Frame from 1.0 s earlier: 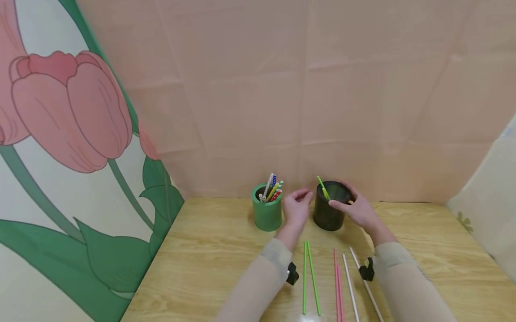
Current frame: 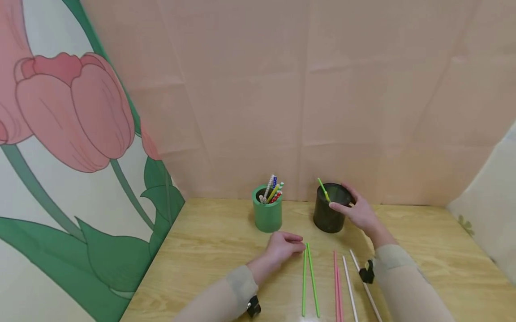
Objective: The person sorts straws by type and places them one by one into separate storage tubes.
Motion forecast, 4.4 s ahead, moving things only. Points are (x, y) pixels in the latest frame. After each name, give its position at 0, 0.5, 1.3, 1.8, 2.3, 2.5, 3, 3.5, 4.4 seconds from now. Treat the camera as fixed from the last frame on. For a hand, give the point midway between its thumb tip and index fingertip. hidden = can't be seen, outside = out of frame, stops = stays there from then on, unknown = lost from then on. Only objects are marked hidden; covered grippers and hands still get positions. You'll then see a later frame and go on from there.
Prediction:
green straw: (304, 279) (304, 279) (304, 279) (304, 279) (305, 278) (303, 278) (300, 275) (299, 274) (296, 273)
left hand: (314, 243) (314, 252) (315, 261) stops

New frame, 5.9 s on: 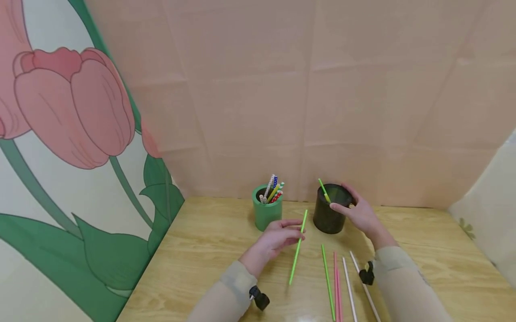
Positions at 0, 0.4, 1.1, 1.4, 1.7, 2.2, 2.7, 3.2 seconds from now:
green straw: (298, 247) (301, 234) (304, 209) (300, 209) (300, 209) (299, 202) (301, 184) (305, 177)
left hand: (313, 230) (312, 217) (311, 200) (307, 199) (307, 200) (307, 192) (307, 176) (308, 168)

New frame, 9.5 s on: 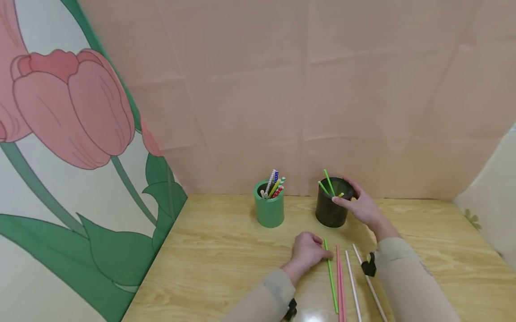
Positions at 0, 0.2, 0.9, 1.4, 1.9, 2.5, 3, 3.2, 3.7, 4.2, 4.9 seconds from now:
green straw: (331, 276) (330, 274) (312, 272) (310, 272) (305, 268) (302, 264) (303, 262) (305, 259) (307, 253) (306, 231) (307, 206)
left hand: (338, 251) (338, 252) (330, 255) (327, 255) (327, 255) (325, 251) (325, 247) (323, 242) (315, 233) (306, 217) (302, 197)

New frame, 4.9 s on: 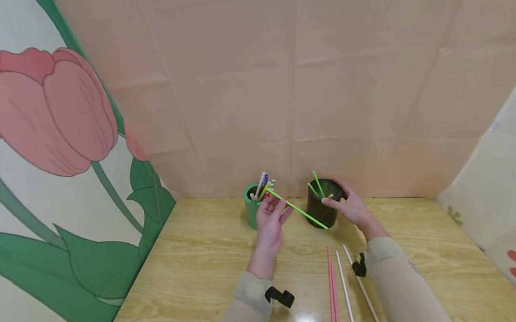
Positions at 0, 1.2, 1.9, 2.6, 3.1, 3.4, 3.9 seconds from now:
green straw: (298, 208) (294, 180) (301, 185) (309, 186) (320, 189) stops
left hand: (292, 199) (294, 175) (302, 178) (311, 178) (307, 176) (307, 178) unknown

